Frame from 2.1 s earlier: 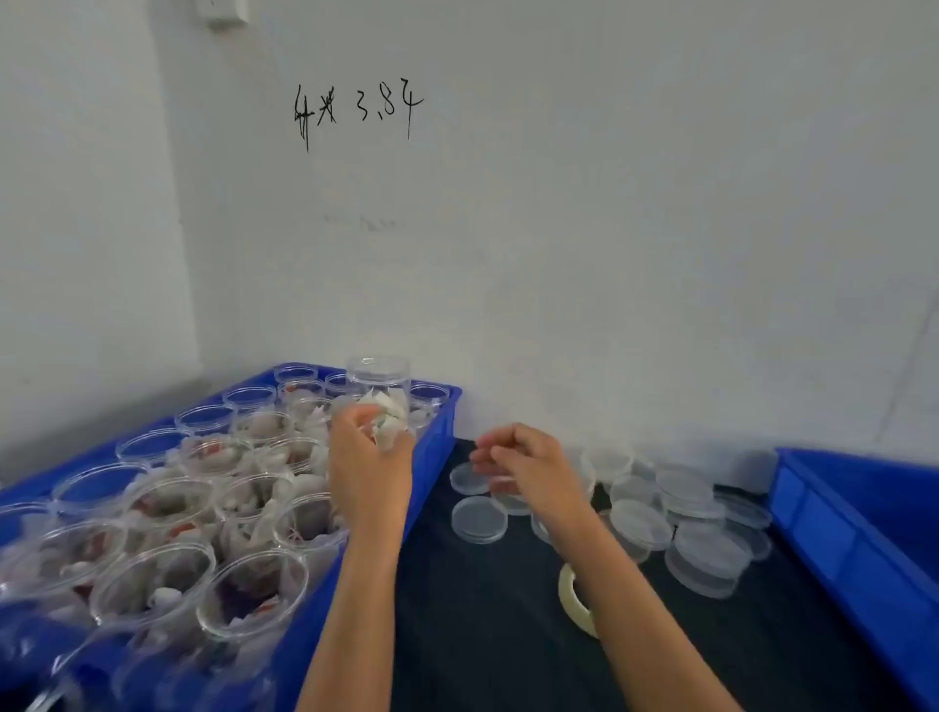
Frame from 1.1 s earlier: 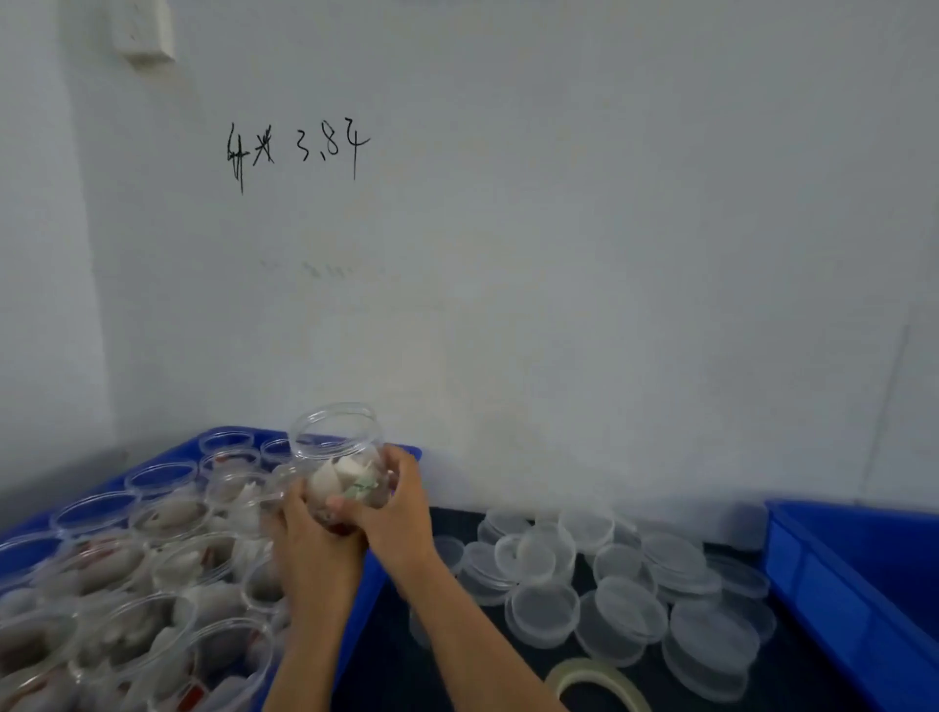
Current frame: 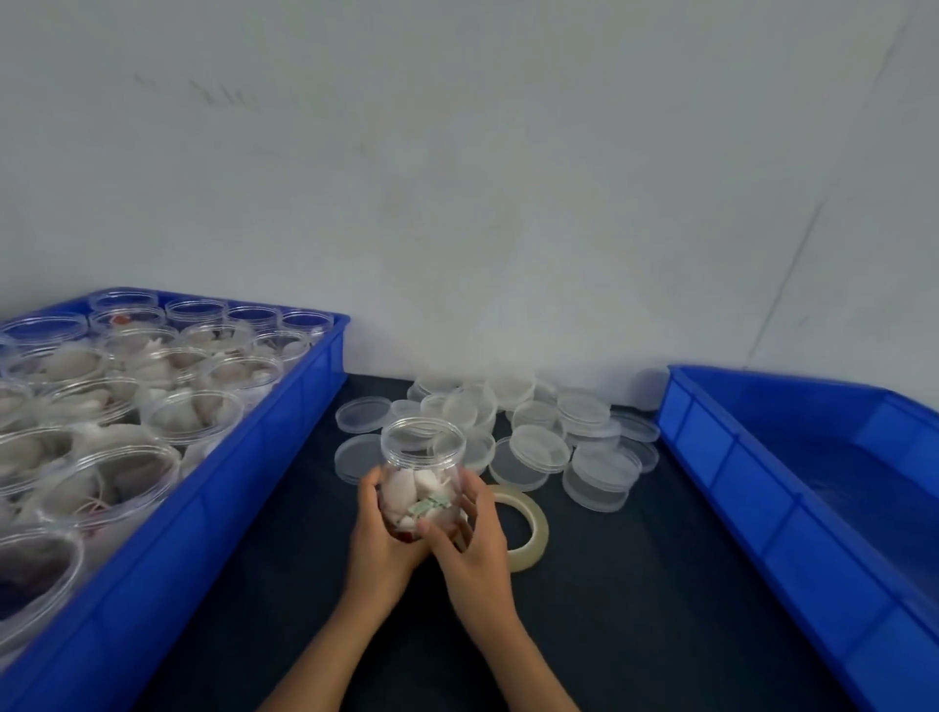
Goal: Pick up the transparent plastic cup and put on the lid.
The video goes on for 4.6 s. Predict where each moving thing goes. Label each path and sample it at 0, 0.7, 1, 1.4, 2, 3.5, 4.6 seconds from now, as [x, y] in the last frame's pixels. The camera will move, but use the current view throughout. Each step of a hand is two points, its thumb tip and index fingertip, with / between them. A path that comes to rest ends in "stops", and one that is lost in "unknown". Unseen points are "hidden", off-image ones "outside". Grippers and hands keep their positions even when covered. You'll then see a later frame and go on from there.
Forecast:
transparent plastic cup with tea bags: [421, 482] [432, 482] [435, 481] [437, 481] [459, 494] [478, 521] [473, 512]
translucent round plastic lid: [538, 448] [538, 448] [536, 444] [544, 427] [535, 475] [533, 510] [528, 471]
left hand: [453, 530]/[402, 467] [458, 541]/[407, 460] [459, 550]/[412, 460] [461, 544]/[407, 456] [473, 543]/[430, 470] [457, 516]/[441, 454] [484, 572]/[438, 474]
right hand: [420, 526]/[454, 470] [517, 446]/[556, 416] [513, 447]/[557, 419] [526, 426]/[553, 412] [527, 479]/[532, 453] [540, 484]/[510, 453] [517, 488]/[529, 430]

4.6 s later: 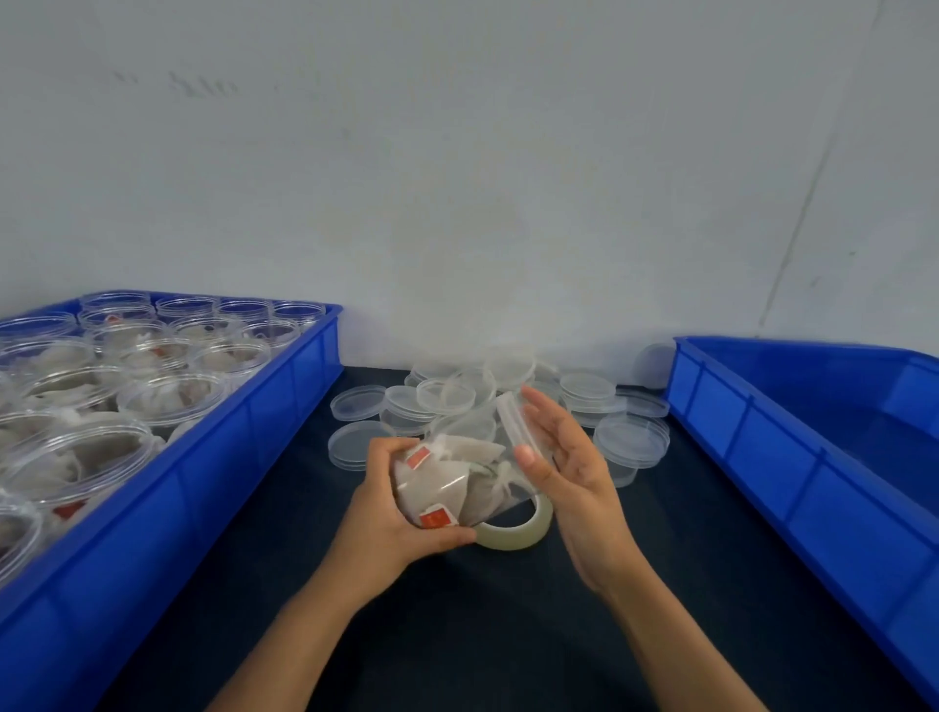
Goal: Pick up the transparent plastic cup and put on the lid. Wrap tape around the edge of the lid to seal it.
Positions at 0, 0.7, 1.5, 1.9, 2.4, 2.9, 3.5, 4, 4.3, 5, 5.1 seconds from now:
transparent plastic cup with tea bags: [458, 470] [420, 456] [447, 470] stops
translucent round plastic lid: [521, 432] [429, 405] [436, 419] stops
roll of yellowish clear tape: [508, 511] [522, 494] [535, 482] [561, 482] [525, 486] [513, 507] [514, 493] [538, 499] [552, 471] [544, 464] [553, 468]
left hand: [478, 541]/[426, 443] [452, 506]/[395, 460] [498, 493]/[493, 449] [560, 539]/[551, 515] [545, 537]/[541, 503] [512, 487]/[522, 471] [494, 472]/[519, 456] [517, 487]/[512, 528] [502, 468]/[517, 488] [515, 484]/[536, 519] [515, 477]/[524, 551]
right hand: [508, 448]/[520, 391] [484, 506]/[499, 497] [540, 467]/[511, 440] [603, 432]/[550, 426] [526, 483]/[504, 461] [521, 482]/[491, 476] [518, 511]/[512, 534] [571, 453]/[505, 462] [609, 431]/[542, 429] [546, 471]/[521, 451] [576, 453]/[544, 435]

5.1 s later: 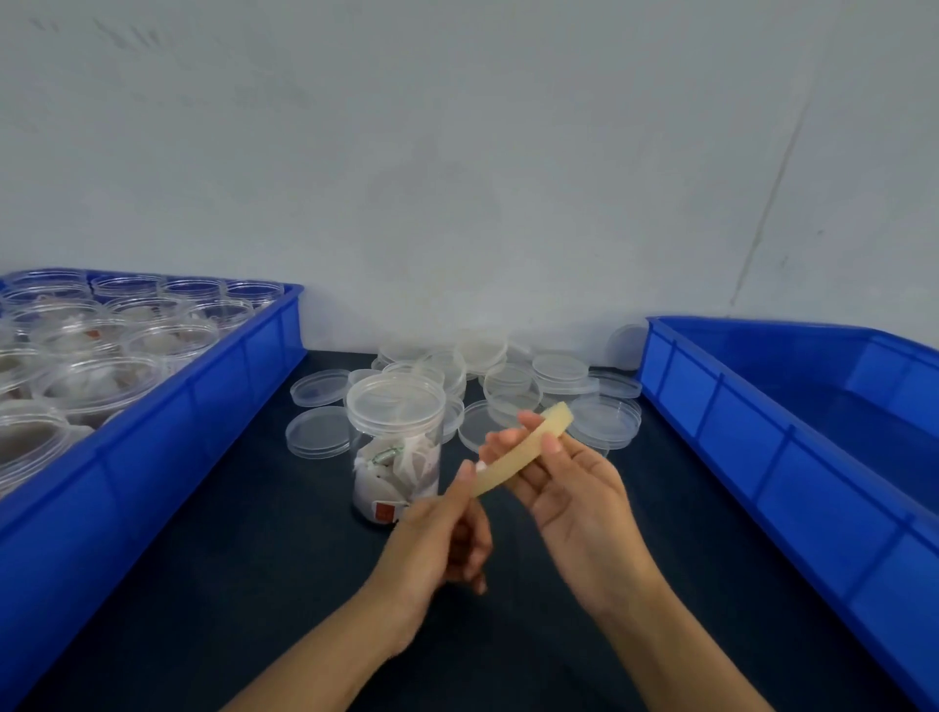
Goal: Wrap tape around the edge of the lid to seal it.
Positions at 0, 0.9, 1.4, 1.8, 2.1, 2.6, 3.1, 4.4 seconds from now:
roll of yellowish clear tape: [521, 451] [502, 479] [520, 477] [535, 479] [536, 477] [505, 495] [498, 524] [492, 507]
left hand: [479, 461]/[488, 538] [533, 518]/[492, 497] [522, 516]/[526, 500] [532, 533]/[536, 523] [532, 512]/[548, 506] [490, 470]/[508, 462] [486, 486]/[470, 479] [453, 479]/[444, 468]
right hand: [543, 434]/[510, 416] [532, 432]/[492, 443] [546, 435]/[505, 416] [569, 421]/[534, 425] [557, 422]/[504, 430] [507, 457]/[463, 466] [513, 509]/[492, 531] [542, 498]/[514, 506]

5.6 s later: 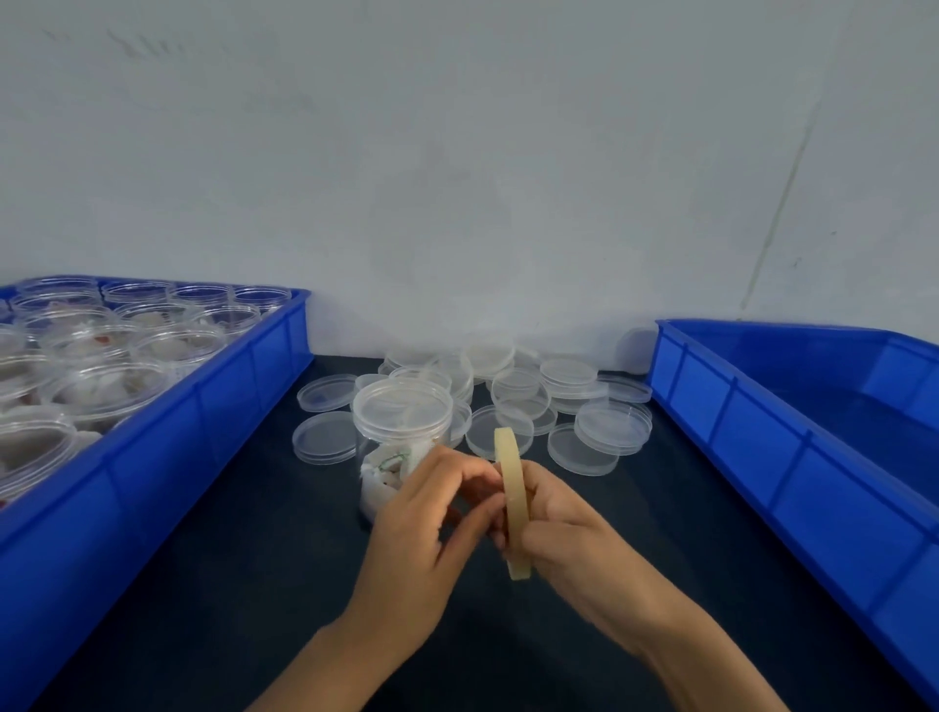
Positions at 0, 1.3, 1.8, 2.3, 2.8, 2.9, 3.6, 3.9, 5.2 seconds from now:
transparent plastic cup with tea bags: [401, 457] [401, 457] [401, 457] [403, 470] [434, 494] [432, 495] [434, 495] [438, 495] [415, 504]
translucent round plastic lid: [402, 407] [402, 407] [402, 407] [409, 410] [440, 419] [438, 418] [442, 418] [445, 418] [437, 428]
roll of yellowish clear tape: [512, 502] [489, 502] [511, 471] [495, 428] [502, 406] [503, 407] [511, 410] [514, 408] [526, 445]
left hand: [507, 493]/[505, 479] [452, 471]/[459, 469] [443, 443]/[402, 404] [451, 484]/[379, 390] [479, 488]/[416, 389] [477, 485]/[413, 389] [482, 484]/[413, 390] [476, 480]/[423, 394] [469, 460]/[423, 403]
right hand: [506, 551]/[468, 504] [493, 491]/[472, 479] [520, 469]/[520, 498] [466, 436]/[494, 476] [468, 416]/[481, 464] [469, 419]/[477, 468] [473, 420]/[474, 453] [477, 417]/[475, 447] [508, 450]/[497, 376]

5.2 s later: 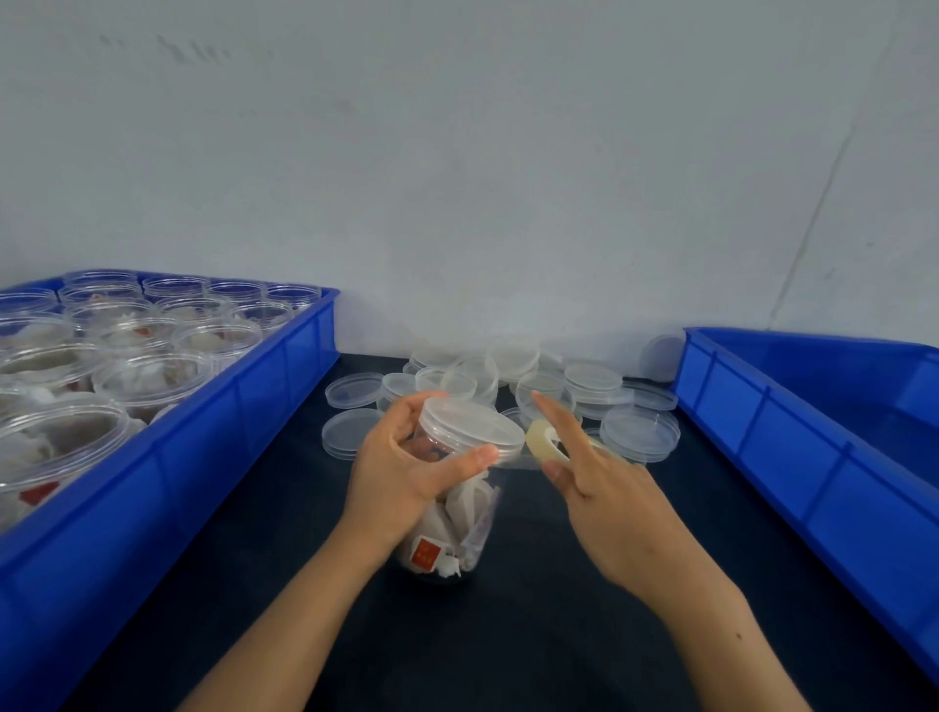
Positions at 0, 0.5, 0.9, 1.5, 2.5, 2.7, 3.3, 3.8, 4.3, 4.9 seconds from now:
translucent round plastic lid: [472, 426] [477, 428] [479, 424] [465, 418] [470, 428] [471, 429] [460, 421] [449, 423] [456, 418] [474, 431]
roll of yellowish clear tape: [560, 446] [557, 463] [554, 494] [549, 538] [540, 454] [540, 457] [528, 465] [520, 464] [546, 448] [536, 474]
left hand: [506, 458]/[456, 402] [493, 462]/[439, 402] [459, 421]/[451, 388] [505, 463]/[439, 388] [489, 466]/[451, 399] [500, 463]/[458, 404] [504, 451]/[451, 398] [495, 466]/[440, 404] [494, 466]/[448, 407] [483, 475]/[442, 411]
right hand: [542, 451]/[533, 377] [531, 442]/[513, 381] [521, 444]/[519, 385] [504, 463]/[492, 466] [518, 447]/[500, 393] [520, 450]/[500, 397] [508, 452]/[495, 393] [496, 456]/[491, 395] [535, 448]/[518, 401] [527, 444]/[510, 400]

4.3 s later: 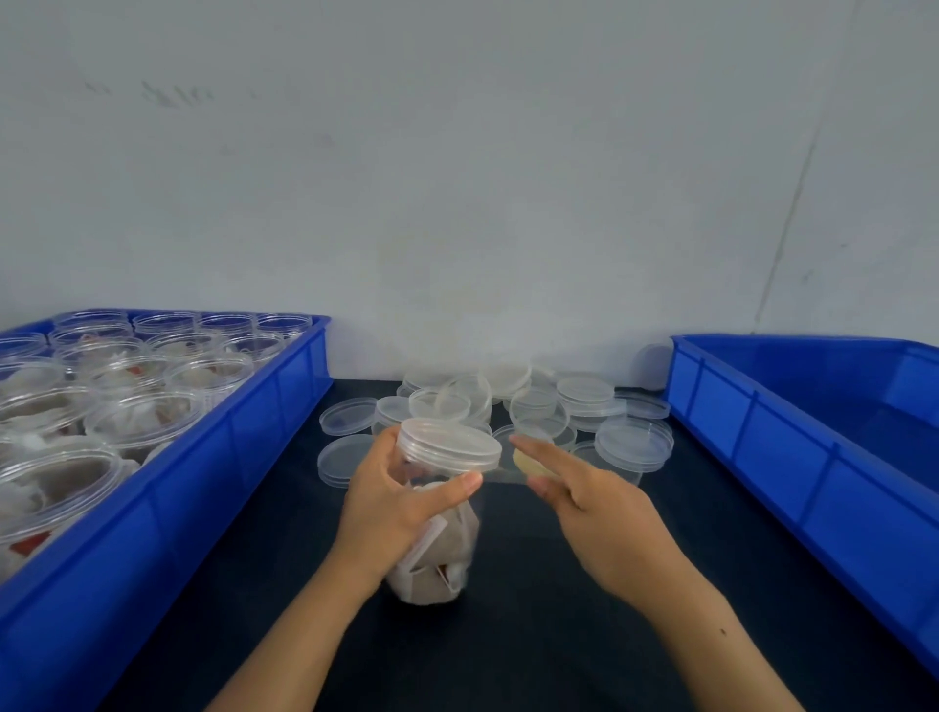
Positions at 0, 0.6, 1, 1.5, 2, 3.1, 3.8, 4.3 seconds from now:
transparent plastic cup with tea bags: [439, 520] [454, 531] [456, 514] [441, 516] [447, 523] [452, 537] [442, 539] [453, 532]
translucent round plastic lid: [449, 442] [467, 454] [475, 444] [445, 443] [454, 446] [451, 455] [453, 458] [462, 451]
roll of yellowish clear tape: [540, 467] [532, 494] [536, 482] [532, 479] [528, 476] [531, 492] [529, 485] [540, 484]
left hand: [488, 488]/[441, 431] [478, 499]/[435, 435] [440, 441]/[443, 402] [493, 482]/[436, 429] [493, 480]/[445, 434] [501, 477]/[432, 411] [481, 503]/[453, 428] [503, 476]/[439, 409]
right hand: [529, 467]/[510, 421] [520, 463]/[502, 421] [519, 466]/[509, 411] [497, 474]/[501, 414] [517, 480]/[496, 427] [497, 478]/[483, 427] [506, 477]/[491, 428] [506, 472]/[493, 428]

